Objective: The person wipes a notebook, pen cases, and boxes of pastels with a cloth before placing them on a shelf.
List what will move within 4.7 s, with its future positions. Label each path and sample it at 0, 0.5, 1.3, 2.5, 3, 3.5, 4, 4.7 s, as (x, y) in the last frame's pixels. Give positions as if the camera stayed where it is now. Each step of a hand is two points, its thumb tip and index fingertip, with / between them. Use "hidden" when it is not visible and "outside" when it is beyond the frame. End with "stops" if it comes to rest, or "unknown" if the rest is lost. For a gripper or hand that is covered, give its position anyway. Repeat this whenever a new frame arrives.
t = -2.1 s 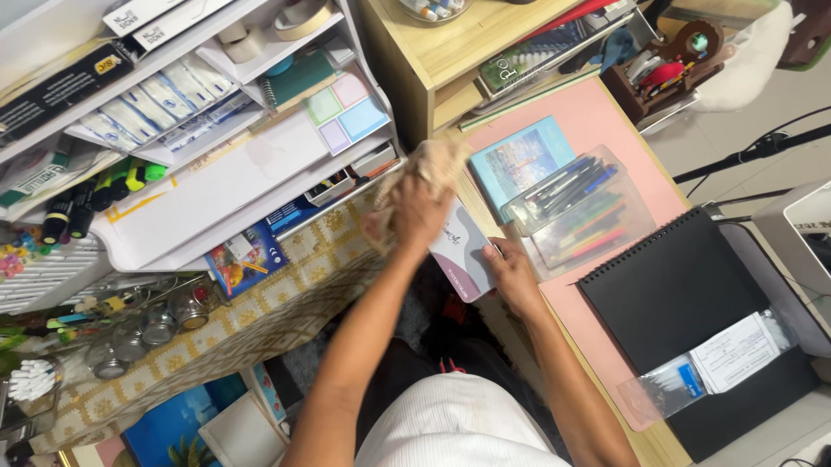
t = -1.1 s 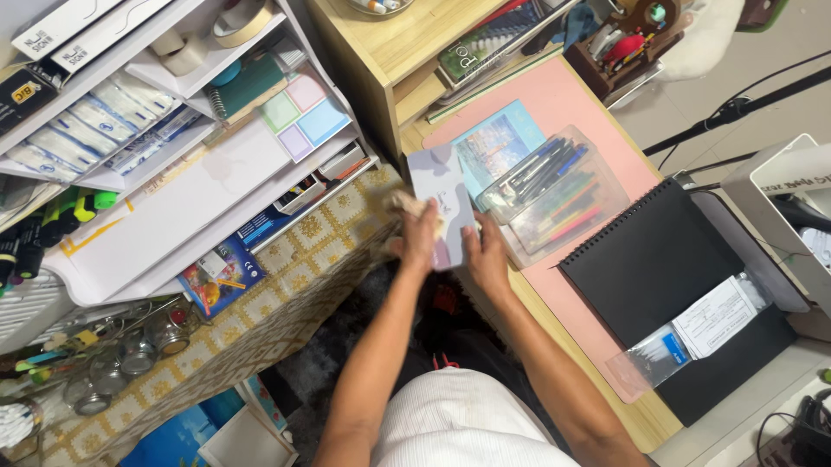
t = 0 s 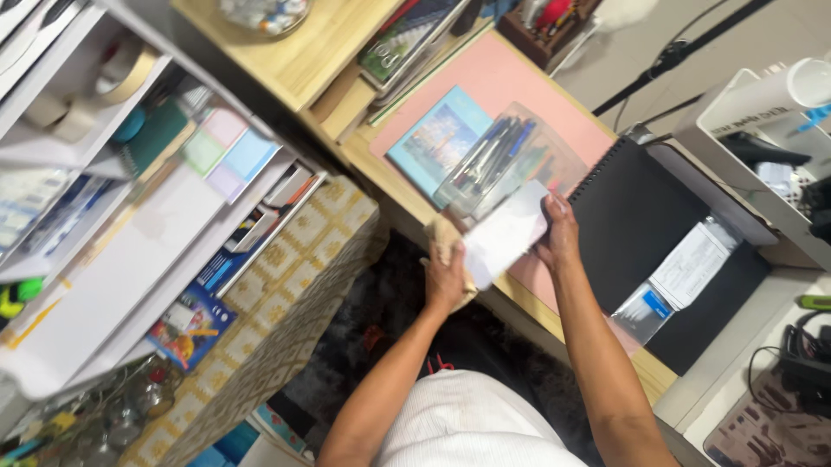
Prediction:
beige cloth: (447, 249) (441, 229) (487, 295) (417, 225) (417, 226) (417, 226) (373, 174) (443, 208)
lavender patterned metal tin: (503, 233) (484, 273) (561, 269) (586, 258) stops
light blue notebook with painted cover: (441, 143) (441, 143) (441, 143) (441, 143) (441, 143) (442, 149) (452, 161) (435, 268)
slim clear pen case: (490, 161) (490, 161) (490, 161) (502, 148) (528, 167) (525, 175) stops
large translucent box of colored pencils: (522, 171) (522, 171) (522, 171) (524, 182) (529, 190) stops
left hand: (462, 243)/(433, 233) (500, 229)/(480, 194) (520, 277)/(501, 266) (423, 203)/(405, 195) (425, 202)/(404, 198) (407, 196)/(424, 198) (380, 174)/(391, 156) (510, 236)/(502, 222)
right hand: (550, 199)/(549, 191) (525, 206)/(508, 205) (592, 256)/(576, 257) (459, 159)/(470, 130) (486, 159)/(503, 133) (459, 119)/(475, 120) (493, 179)/(492, 144) (470, 286)/(484, 246)

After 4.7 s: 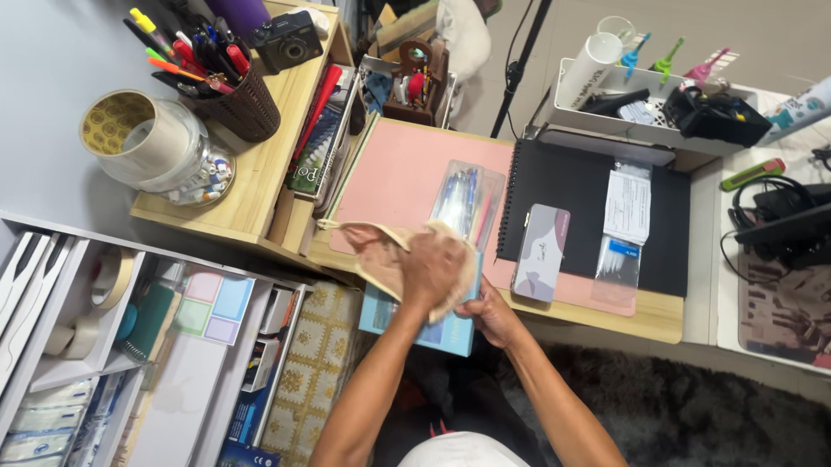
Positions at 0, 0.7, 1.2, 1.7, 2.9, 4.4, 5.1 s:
beige cloth: (405, 259) (419, 283) (447, 282) (548, 252) (488, 242) (423, 325) (377, 306)
light blue notebook with painted cover: (422, 309) (427, 356) (480, 362) (595, 345) (563, 307) (464, 280) (453, 336)
left hand: (467, 253)/(458, 246) (437, 255)/(434, 257) (466, 258)/(459, 261) (560, 245)/(542, 238) (493, 232)/(479, 211) (404, 313)/(408, 298) (360, 318)/(376, 300)
right hand: (461, 311)/(456, 273) (481, 337)/(466, 333) (488, 371)/(477, 338) (573, 357)/(565, 317) (571, 286)/(545, 283) (495, 256)/(486, 254) (473, 307)/(462, 300)

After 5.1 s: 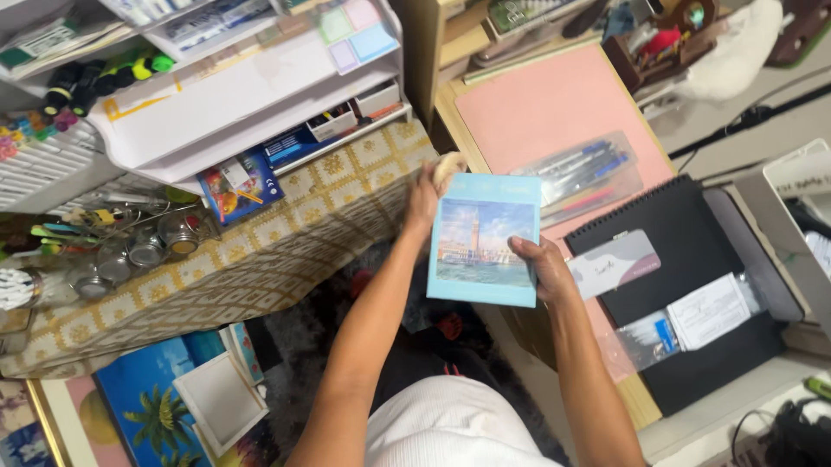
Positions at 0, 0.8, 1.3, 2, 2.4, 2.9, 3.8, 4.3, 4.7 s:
beige cloth: (444, 175) (291, 156) (332, 191) (317, 214) (318, 216) (325, 221) (524, 254) (521, 256) (458, 277)
lavender patterned metal tin: (610, 265) (610, 265) (610, 265) (610, 265) (610, 265) (610, 265) (591, 272) (595, 272) (505, 185)
light blue notebook with painted cover: (486, 239) (357, 142) (356, 118) (354, 111) (345, 95) (338, 86) stops
left hand: (426, 168)/(447, 172) (298, 163)/(312, 154) (315, 166)/(330, 169) (311, 205)/(325, 204) (310, 207)/(323, 207) (323, 217)/(337, 217) (522, 251)/(529, 256) (528, 254)/(519, 237) (466, 229)/(465, 222)
right hand: (515, 242)/(509, 233) (388, 162)/(394, 158) (385, 133)/(389, 130) (385, 107)/(396, 112) (343, 108)/(381, 99) (354, 116)/(387, 107) (563, 287)/(582, 306) (575, 291)/(578, 296) (491, 227)/(501, 219)

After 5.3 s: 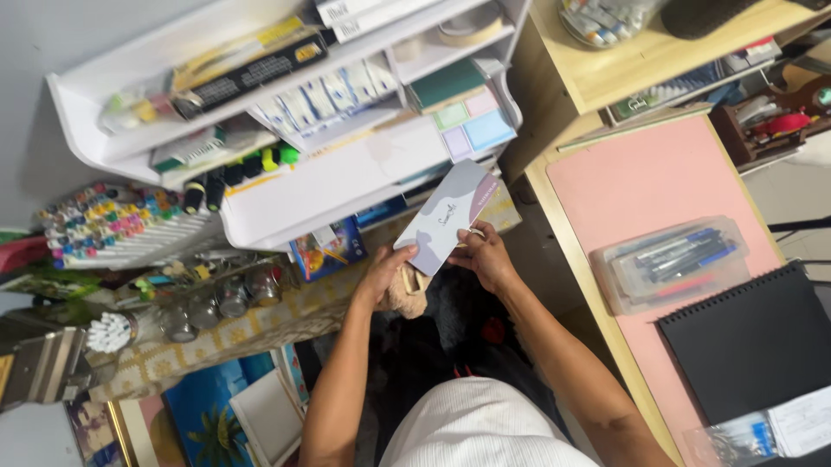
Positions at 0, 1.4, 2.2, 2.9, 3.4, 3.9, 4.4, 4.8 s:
beige cloth: (406, 288) (422, 231) (457, 268) (562, 288) (552, 266) (549, 260) (582, 262) (581, 269)
slim clear pen case: (675, 256) (675, 256) (675, 256) (677, 252) (632, 203) (618, 203) stops
large translucent box of colored pencils: (673, 269) (673, 269) (673, 269) (666, 269) (651, 265) (658, 261) (670, 263) (674, 266)
left hand: (413, 249)/(421, 244) (430, 210)/(393, 185) (454, 254)/(440, 224) (640, 299)/(612, 244) (600, 252)/(573, 206) (627, 247)/(610, 216) (639, 286)/(625, 240) (629, 270)/(621, 250)
right hand: (462, 233)/(464, 225) (481, 187)/(491, 153) (579, 248)/(600, 239) (636, 286)/(642, 288) (626, 293)/(637, 299) (648, 284)/(634, 281) (662, 286)/(650, 282) (667, 288)/(663, 281)

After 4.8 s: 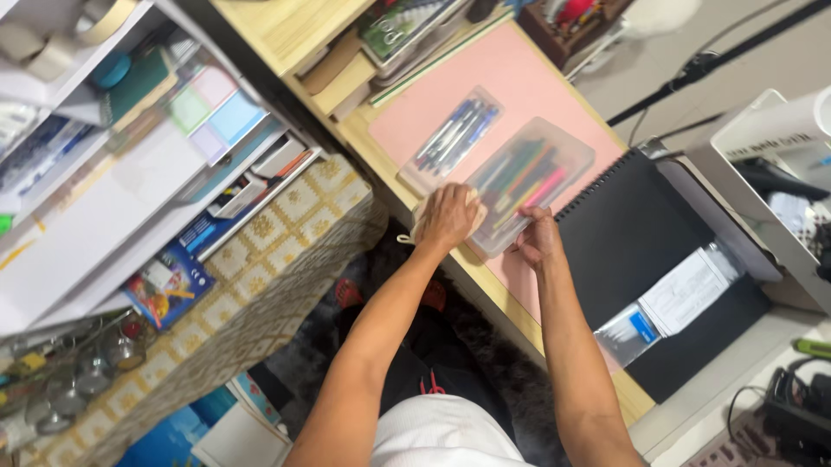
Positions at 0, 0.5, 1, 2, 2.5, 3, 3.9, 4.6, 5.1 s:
beige cloth: (435, 218) (456, 229) (468, 267) (411, 276) (439, 238) (388, 224) (454, 248) (374, 280) (436, 332)
large translucent box of colored pencils: (525, 184) (482, 278) (429, 326) (479, 320) (469, 323) (494, 294) (480, 323) (445, 299) (510, 221)
left hand: (478, 203)/(468, 185) (531, 209)/(527, 179) (506, 315)/(515, 262) (416, 299)/(420, 265) (446, 245)/(455, 232) (393, 222)/(402, 236) (474, 266)/(469, 255) (382, 263)/(425, 266) (430, 295)/(470, 278)
right hand: (526, 207)/(523, 201) (496, 298)/(497, 256) (448, 344)/(455, 302) (511, 376)/(502, 318) (537, 349)/(525, 327) (542, 336)/(540, 318) (513, 314)/(503, 295) (480, 269)/(466, 256) (547, 216)/(538, 205)

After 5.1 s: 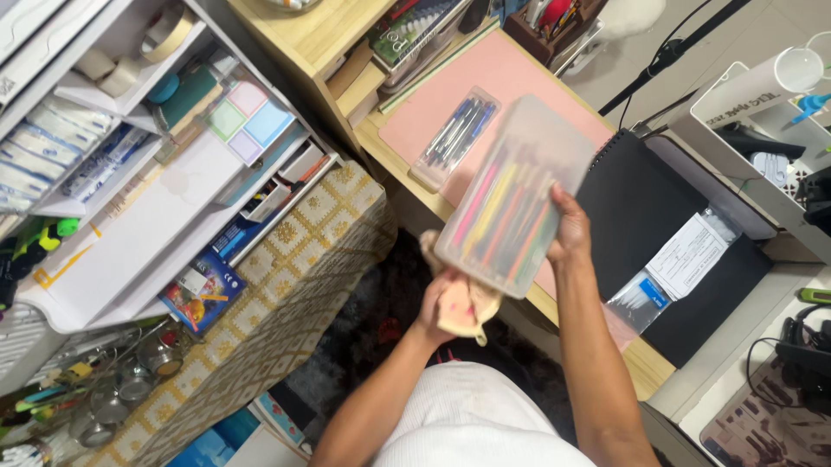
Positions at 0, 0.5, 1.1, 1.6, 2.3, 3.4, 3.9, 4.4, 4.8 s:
beige cloth: (461, 298) (358, 251) (187, 354) (216, 364) (177, 350) (188, 325) (190, 314) (203, 307) (278, 323)
large translucent box of colored pencils: (518, 196) (435, 187) (262, 298) (227, 271) (221, 265) (204, 263) (210, 251) (203, 258) hidden
left hand: (452, 263)/(487, 249) (382, 239)/(390, 269) (172, 349)/(202, 317) (201, 349)/(221, 358) (175, 352)/(180, 352) (203, 322)/(181, 321) (204, 312)/(185, 312) (222, 313)/(190, 305) (281, 331)/(271, 314)
right hand: (552, 187)/(542, 181) (459, 186)/(476, 168) (269, 291)/(275, 282) (233, 281)/(247, 267) (261, 259)/(280, 240) (256, 221)/(264, 202) (253, 220)/(263, 198) (249, 216)/(262, 200) (391, 179)/(410, 170)

